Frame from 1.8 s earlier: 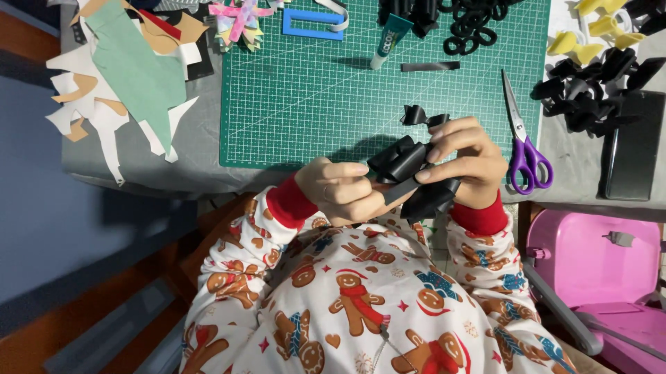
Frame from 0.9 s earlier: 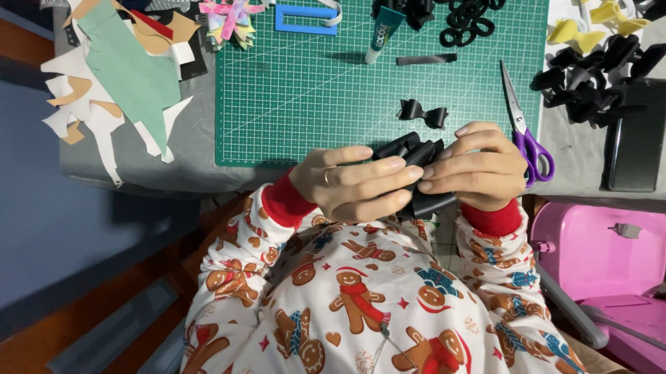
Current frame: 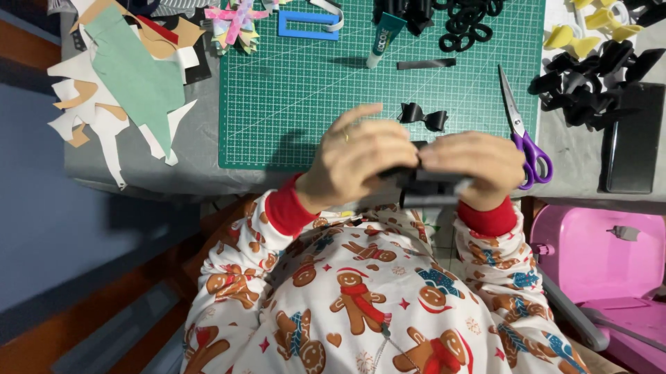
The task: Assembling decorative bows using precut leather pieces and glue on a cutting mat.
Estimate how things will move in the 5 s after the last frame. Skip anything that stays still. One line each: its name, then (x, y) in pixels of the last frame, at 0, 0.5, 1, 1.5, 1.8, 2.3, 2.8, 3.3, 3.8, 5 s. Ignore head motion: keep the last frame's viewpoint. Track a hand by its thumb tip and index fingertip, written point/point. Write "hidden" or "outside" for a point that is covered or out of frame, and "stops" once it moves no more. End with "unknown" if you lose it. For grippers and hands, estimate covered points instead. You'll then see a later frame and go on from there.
large black layered bow with hair tie: (420, 172) (414, 132) (413, 130) (412, 128) (412, 123) (419, 117) (423, 122) (408, 133) (403, 120) (404, 142)
left hand: (412, 175)/(419, 165) (397, 139)/(393, 130) (399, 141)/(394, 135) (396, 140)/(393, 134) (391, 142)/(393, 134) (409, 164)/(401, 126) (409, 141)/(401, 126) (396, 133)/(390, 117) (399, 129)/(402, 115) (394, 152)/(399, 137)
right hand: (438, 170)/(433, 159) (411, 139)/(421, 119) (410, 136)/(434, 103) (407, 132)/(439, 102) (407, 130)/(439, 103) (414, 142)/(447, 97) (417, 131)/(446, 99) (416, 134)/(438, 101) (411, 123)/(451, 104) (416, 142)/(455, 148)

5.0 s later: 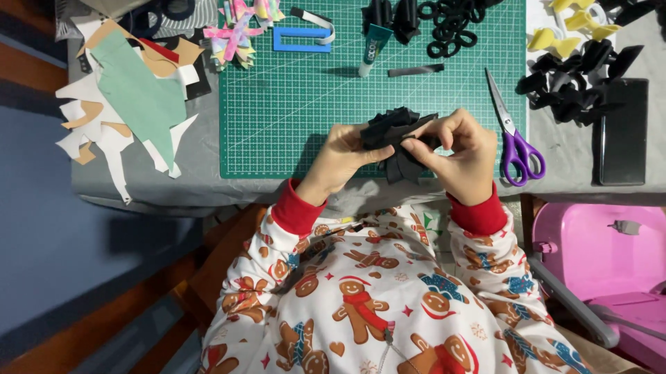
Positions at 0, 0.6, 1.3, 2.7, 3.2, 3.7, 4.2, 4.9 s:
large black layered bow with hair tie: (399, 141) (399, 147) (403, 141) (415, 140) stops
purple-handled scissors: (512, 134) (512, 134) (512, 134) (451, 214) (438, 204) (436, 191) (436, 189) (494, 154)
left hand: (390, 152)/(394, 137) (396, 161)/(399, 141) (397, 153)/(395, 148) (406, 150)/(403, 148) (414, 155)/(415, 150) (420, 157)/(423, 145) (422, 156)/(424, 146) (409, 151)/(418, 136)
right hand: (410, 141)/(449, 145) (410, 145)/(446, 154) (418, 136)/(444, 131) (441, 270)/(454, 236) (424, 250)/(439, 224) (415, 233)/(432, 207) (415, 226)/(433, 208) (464, 179)/(484, 173)

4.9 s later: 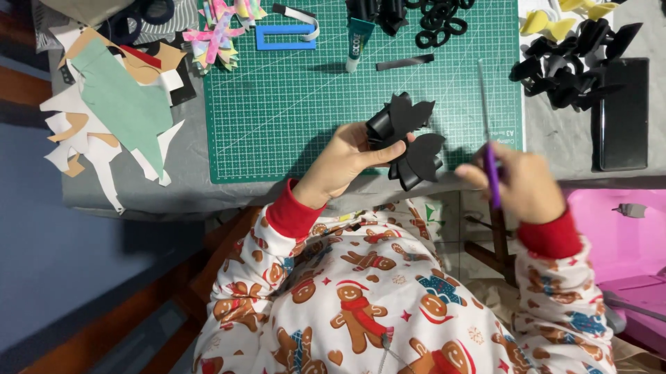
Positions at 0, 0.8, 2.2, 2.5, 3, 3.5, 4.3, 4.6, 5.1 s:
large black layered bow with hair tie: (408, 140) (408, 146) (399, 148) (398, 145) (388, 142) (348, 149) (346, 162) (359, 177) (373, 194)
purple-handled scissors: (489, 148) (493, 131) stops
teal glue tube: (358, 43) (358, 43) (358, 43) (358, 43) (358, 43) (358, 43) (366, 30) (463, 95) (445, 162)
left hand: (400, 150)/(409, 134) (403, 163)/(407, 143) (396, 164)/(396, 146) (395, 160)/(393, 143) (382, 157)/(380, 137) (350, 157)/(346, 141) (350, 166)/(343, 150) (351, 176)/(347, 168) (365, 200)/(365, 189)
right hand: (459, 174)/(480, 168) (418, 156)/(422, 145) (413, 161)/(412, 147) (407, 153)/(408, 142) (392, 151)/(398, 139) (379, 67)/(401, 20) (357, 45)/(372, 32) (479, 78)/(469, 72) (473, 150)/(461, 146)

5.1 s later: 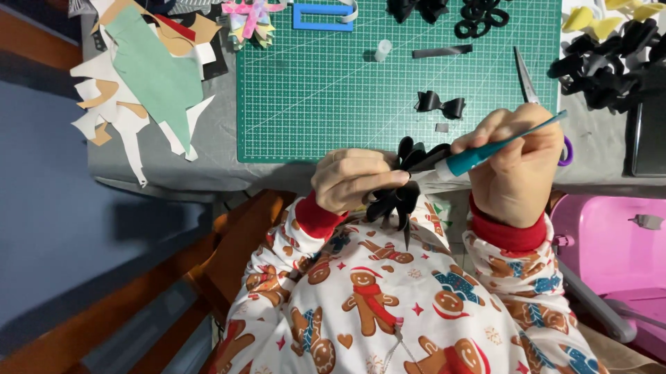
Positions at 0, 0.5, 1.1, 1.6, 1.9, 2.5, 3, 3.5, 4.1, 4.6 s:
large black layered bow with hair tie: (409, 181) (410, 186) (413, 187) (415, 190) stops
teal glue tube: (489, 152) (479, 141) (481, 149) (484, 151) (485, 153) (485, 151) (489, 147) (497, 155) (498, 152) (497, 148)
left hand: (399, 187)/(402, 175) (406, 190)/(406, 179) (408, 190)/(411, 182) (412, 195)/(413, 183) (412, 199)/(415, 187) (417, 199)/(416, 187) (418, 198)/(419, 188) (422, 194)/(421, 188) (417, 194)/(419, 186) (417, 194)/(418, 186)
right hand: (518, 141)/(504, 138) (498, 132)/(482, 137) (492, 144)/(480, 149) (492, 148)/(487, 152) (493, 149)/(485, 152) (492, 150)/(487, 151) (497, 146)/(490, 147) (505, 153)/(498, 155) (507, 151)/(500, 152) (509, 148)/(498, 149)

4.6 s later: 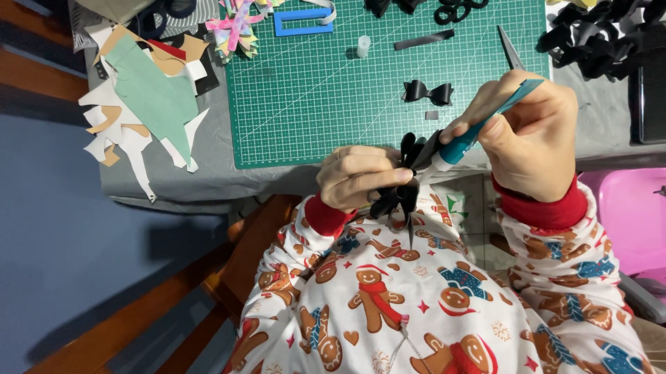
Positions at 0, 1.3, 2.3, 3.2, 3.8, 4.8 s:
large black layered bow with hair tie: (407, 179) (345, 136) (356, 144) (355, 145) (356, 141) (343, 123)
teal glue tube: (478, 128) (365, 21) (359, 27) stops
left hand: (406, 183)/(404, 174) (347, 146)/(335, 129) (366, 151)/(362, 130) (368, 153)/(372, 131) (362, 151)/(374, 134) (343, 127)/(351, 113)
right hand: (489, 126)/(482, 129) (366, 37)/(377, 6) (374, 149)/(386, 123) (387, 158)/(389, 161) (376, 161)/(377, 163) (440, 123)/(444, 121)

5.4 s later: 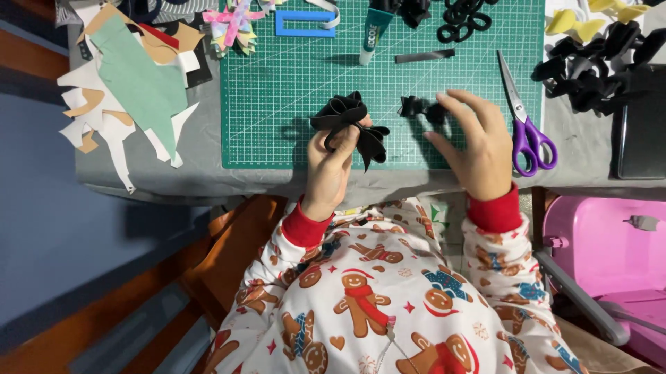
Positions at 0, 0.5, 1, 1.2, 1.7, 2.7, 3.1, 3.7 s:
large black layered bow with hair tie: (352, 126) (353, 127) (353, 129) (355, 128) (353, 129) (338, 123) (330, 121) (331, 125)
small black bow: (423, 109) (414, 86) stops
large black layered bow: (402, 10) (402, 10) (402, 10) (402, 10) (402, 10) (471, 82) (402, 135) (390, 136)
left hand: (352, 130)/(362, 118) (353, 132)/(363, 121) (354, 131)/(363, 120) (354, 131)/(363, 120) (352, 133)/(361, 121) (338, 130)/(349, 117) (327, 130)/(339, 119) (328, 130)/(340, 120)
right hand: (430, 130)/(438, 109) (423, 101)/(432, 87) (402, 125)/(419, 124) (413, 124)/(432, 122) (415, 19)/outside (486, 74)/(483, 71) (421, 119)/(404, 130) (409, 162)/(420, 115)

